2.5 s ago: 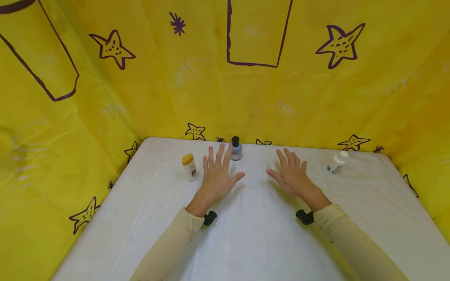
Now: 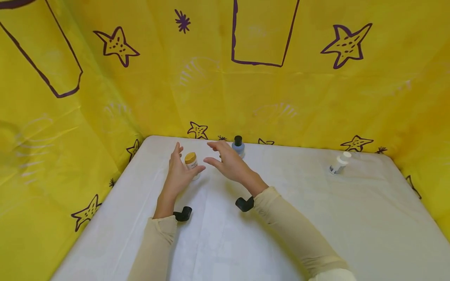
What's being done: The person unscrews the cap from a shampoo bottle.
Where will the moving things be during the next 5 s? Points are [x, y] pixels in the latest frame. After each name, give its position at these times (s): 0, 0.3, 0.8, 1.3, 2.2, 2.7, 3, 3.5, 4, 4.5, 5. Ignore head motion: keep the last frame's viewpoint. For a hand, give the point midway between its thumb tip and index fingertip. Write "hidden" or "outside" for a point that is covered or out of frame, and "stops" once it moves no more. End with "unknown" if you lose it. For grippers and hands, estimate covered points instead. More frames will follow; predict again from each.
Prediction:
white shampoo bottle with printed label: [193, 167] [192, 167] [192, 167] [194, 168] [206, 167] [219, 167] [230, 166] [248, 165] [257, 164] [259, 166] [259, 169]
yellow screw cap: [191, 158] [190, 158] [190, 158] [196, 160] [213, 160] [226, 160] [237, 160] [258, 158] [267, 157] [267, 158] [267, 161]
left hand: [187, 154] [189, 157] [194, 169] [197, 172] [209, 170] [221, 169] [231, 169] [251, 169] [259, 168] [260, 171] [260, 174]
right hand: [203, 152] [195, 154] [188, 158] [190, 162] [206, 162] [221, 164] [233, 162] [253, 160] [263, 159] [263, 162] [263, 164]

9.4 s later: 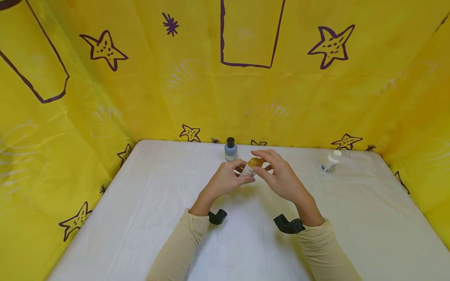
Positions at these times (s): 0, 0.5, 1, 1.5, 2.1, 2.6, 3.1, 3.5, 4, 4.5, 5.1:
white shampoo bottle with printed label: [249, 170] [250, 173] [249, 171] [250, 171] [250, 172] [251, 173] [251, 172] [251, 172] [250, 172] [250, 166] [253, 157]
yellow screw cap: [255, 162] [257, 165] [256, 164] [257, 163] [256, 164] [259, 164] [259, 165] [258, 165] [259, 162] [267, 156] [270, 157]
left hand: [251, 176] [253, 178] [252, 177] [253, 178] [253, 178] [254, 179] [254, 179] [253, 180] [253, 178] [252, 170] [255, 158]
right hand: [251, 163] [251, 167] [253, 162] [252, 163] [250, 166] [254, 165] [253, 164] [252, 164] [253, 162] [262, 157] [268, 158]

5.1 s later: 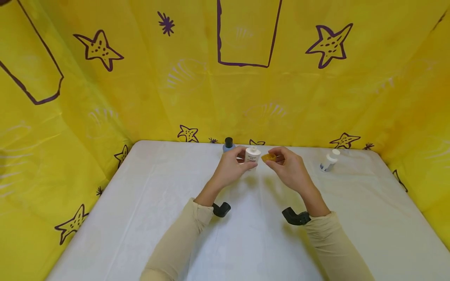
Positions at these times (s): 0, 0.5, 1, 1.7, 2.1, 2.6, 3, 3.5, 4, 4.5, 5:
white shampoo bottle with printed label: [252, 157] [259, 146] [262, 145] [263, 147] stops
yellow screw cap: [269, 158] [277, 155] [280, 151] [277, 157] stops
left hand: [253, 158] [260, 145] [263, 143] [263, 146] [263, 147] [261, 144] [258, 141] [249, 132] [230, 137] [226, 144] [231, 148]
right hand: [266, 158] [273, 155] [277, 152] [274, 158] [273, 159] [273, 160] [277, 156] [273, 144] [250, 140] [232, 140] [227, 142]

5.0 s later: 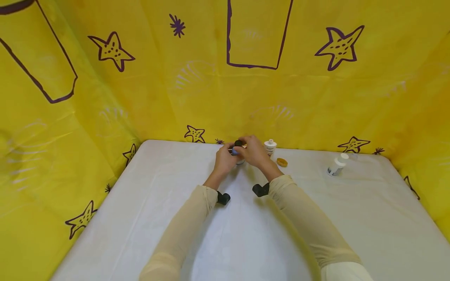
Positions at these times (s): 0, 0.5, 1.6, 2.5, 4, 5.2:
blue bottle with black cap: [236, 153] [238, 153] [254, 160] [264, 164] [263, 169] [264, 170]
left hand: [237, 149] [239, 151] [258, 162] [271, 166] [268, 174] [269, 175]
right hand: [234, 143] [236, 145] [253, 151] [265, 156] [264, 160] [265, 162]

